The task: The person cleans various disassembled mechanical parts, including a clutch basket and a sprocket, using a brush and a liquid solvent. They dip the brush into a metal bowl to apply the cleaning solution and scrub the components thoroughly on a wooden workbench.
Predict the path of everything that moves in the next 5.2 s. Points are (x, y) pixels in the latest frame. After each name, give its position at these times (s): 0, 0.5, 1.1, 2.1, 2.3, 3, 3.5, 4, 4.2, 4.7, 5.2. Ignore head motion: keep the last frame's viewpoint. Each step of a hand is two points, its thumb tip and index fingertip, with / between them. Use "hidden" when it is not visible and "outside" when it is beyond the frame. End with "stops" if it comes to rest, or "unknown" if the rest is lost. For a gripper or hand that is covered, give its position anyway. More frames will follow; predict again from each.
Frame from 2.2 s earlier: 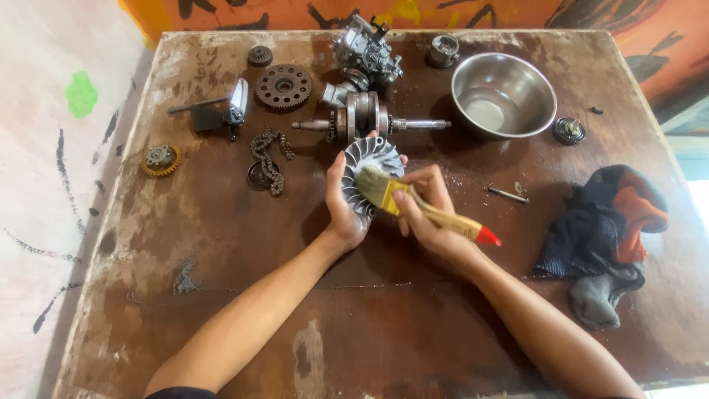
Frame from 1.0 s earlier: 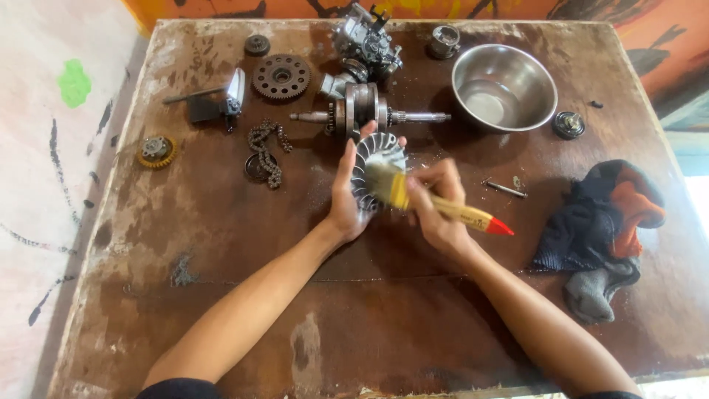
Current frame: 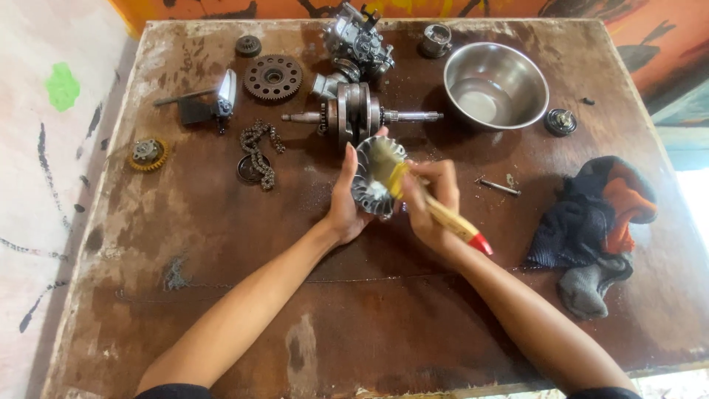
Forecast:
wooden paintbrush with red tip: (427, 199) (437, 196) (442, 192) (440, 188) (439, 188) (435, 187) (428, 197) (428, 195) (434, 198) (436, 191) (518, 124)
silver finned pulley disc: (379, 176) (381, 173) (376, 174) (375, 170) (375, 168) (377, 175) (376, 172) (369, 170) (370, 176) (379, 174) (390, 186)
left hand: (345, 149)/(383, 131) (348, 151)/(387, 144) (339, 150)/(401, 170) (342, 148)/(389, 148) (333, 141)/(390, 150) (347, 142)/(394, 151) (352, 147)/(389, 151) (343, 145)/(380, 127) (345, 146)/(382, 129) (343, 151)/(381, 129) (366, 156)/(402, 143)
right hand: (409, 176)/(416, 173) (417, 172)/(419, 175) (419, 173)/(420, 177) (421, 164)/(417, 172) (418, 164)/(421, 174) (421, 163)/(426, 156) (409, 176)/(410, 168) (402, 174)/(399, 177) (415, 172)/(414, 176) (419, 166)/(417, 168) (477, 103)/(485, 107)

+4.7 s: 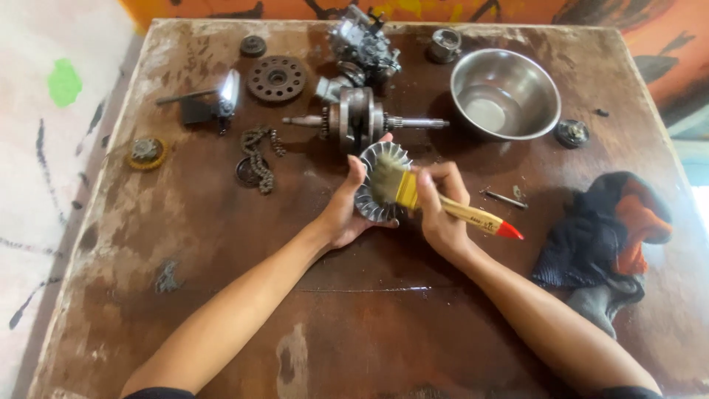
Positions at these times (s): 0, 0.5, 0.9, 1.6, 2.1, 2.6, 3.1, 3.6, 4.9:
wooden paintbrush with red tip: (441, 202) (528, 138) (530, 92) (444, 195) (444, 202) (448, 209) (446, 201) (441, 203) (438, 214)
silver finned pulley disc: (383, 182) (394, 195) (388, 194) (384, 186) (385, 185) (388, 189) (383, 184) stops
left hand: (348, 158)/(387, 136) (371, 163)/(408, 151) (364, 159)/(401, 150) (338, 148)/(402, 157) (350, 150)/(398, 157) (361, 158)/(403, 168) (355, 159)/(396, 148) (362, 157)/(395, 141) (357, 156)/(406, 177)
right hand: (425, 176)/(423, 178) (487, 115)/(495, 118) (510, 94)/(516, 90) (418, 171)/(423, 175) (425, 177)/(431, 179) (429, 182)/(438, 187) (425, 180)/(431, 185) (423, 180)/(429, 184) (428, 181)/(437, 192)

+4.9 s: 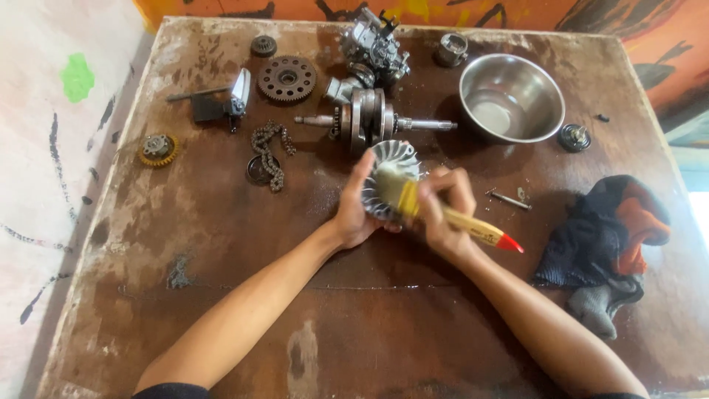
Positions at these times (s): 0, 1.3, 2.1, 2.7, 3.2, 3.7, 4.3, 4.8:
wooden paintbrush with red tip: (443, 214) (439, 219) (443, 221) (459, 202) (453, 197) (464, 189) (513, 84) (465, 17)
silver finned pulley disc: (390, 180) (385, 182) (388, 185) (390, 186) (387, 182) (388, 183) (411, 144) outside
left hand: (364, 156)/(412, 177) (362, 154)/(402, 145) (352, 155)/(397, 140) (364, 163)/(411, 164) (365, 165)/(403, 160) (379, 170)/(415, 188) (399, 122)/(409, 118) outside
right hand: (433, 181)/(442, 192) (422, 188)/(429, 191) (428, 185)/(436, 192) (436, 174)/(442, 180) (427, 175)/(432, 185) (437, 171)/(440, 180) (473, 63)/(464, 72) outside/(427, 2)

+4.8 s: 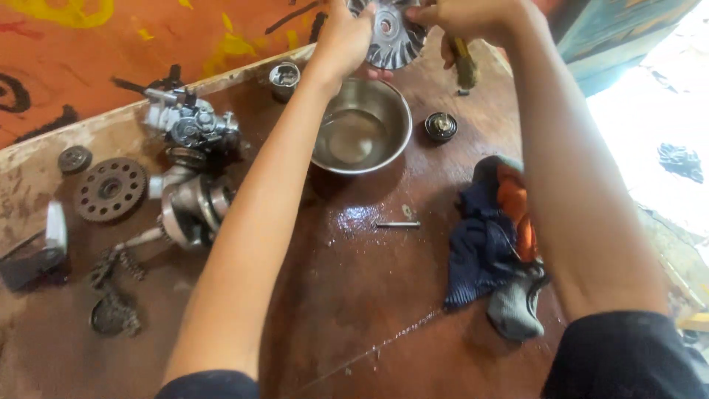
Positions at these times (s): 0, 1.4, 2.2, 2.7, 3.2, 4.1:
wooden paintbrush with red tip: (461, 47) (376, 51) (280, 77) (288, 74) (342, 29) (582, 69)
silver finned pulley disc: (387, 28) (532, 50) stops
large steel gear with holes: (111, 190) (111, 190) (111, 190) (234, 94) outside (448, 243)
left hand: (374, 4)/outside (332, 36)/(330, 38) (247, 107)/(227, 103) (257, 86)/(249, 101) outside (362, 204)/(411, 184)
right hand: (410, 14)/(418, 34) (353, 49)/(361, 52) (277, 83)/(279, 72) (259, 78)/(283, 73) outside (576, 37)/(585, 55)

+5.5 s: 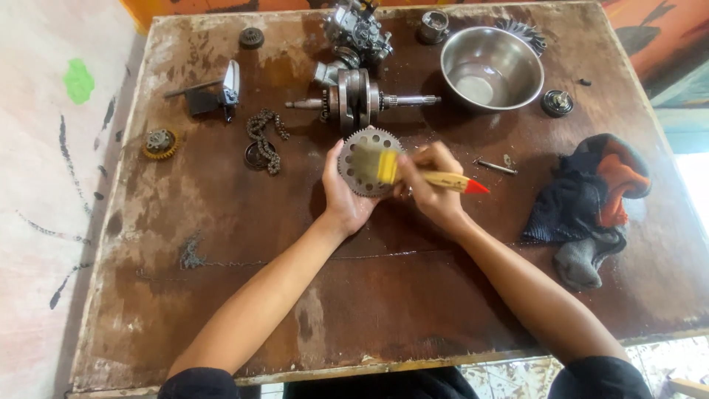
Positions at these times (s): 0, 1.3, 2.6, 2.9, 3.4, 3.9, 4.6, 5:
wooden paintbrush with red tip: (418, 175) (432, 158) (412, 168) (405, 180) (417, 173) (417, 185) (422, 166) (423, 175)
large steel gear with holes: (371, 162) (361, 160) (371, 163) (369, 160) (362, 158) (342, 154) (358, 156) (357, 160)
left hand: (337, 141)/(384, 144) (325, 143)/(367, 131) (341, 143)/(379, 145) (340, 142)/(381, 138) (329, 141)/(359, 118) (304, 144)/(331, 116) (319, 141)/(353, 118) (320, 142)/(352, 120)
right hand: (399, 163)/(410, 167) (415, 154)/(428, 166) (399, 158)/(413, 161) (397, 163)/(412, 166) (407, 161)/(420, 166) (408, 168)/(423, 172) (408, 163)/(421, 168) (409, 157)/(421, 160)

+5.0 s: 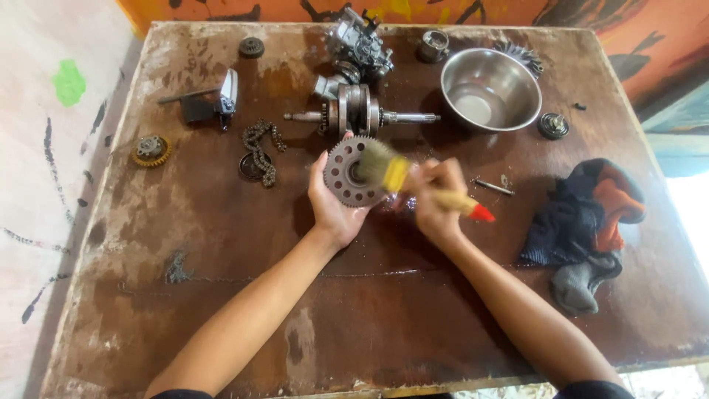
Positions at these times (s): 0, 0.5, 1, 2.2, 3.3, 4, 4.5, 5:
wooden paintbrush with red tip: (423, 188) (426, 182) (406, 202) (412, 187) (415, 193) (413, 201) (403, 203) (406, 204)
large steel gear with holes: (358, 172) (364, 173) (367, 173) (372, 175) (371, 176) (370, 172) stops
left hand: (322, 153)/(354, 132) (328, 153)/(360, 134) (332, 153)/(365, 134) (343, 153)/(379, 143) (338, 153)/(370, 135) (336, 152)/(366, 134) stops
right hand: (410, 171)/(421, 174) (411, 167)/(424, 171) (395, 186)/(410, 188) (401, 179)/(416, 178) (401, 178)/(412, 182) (399, 183)/(413, 188) stops

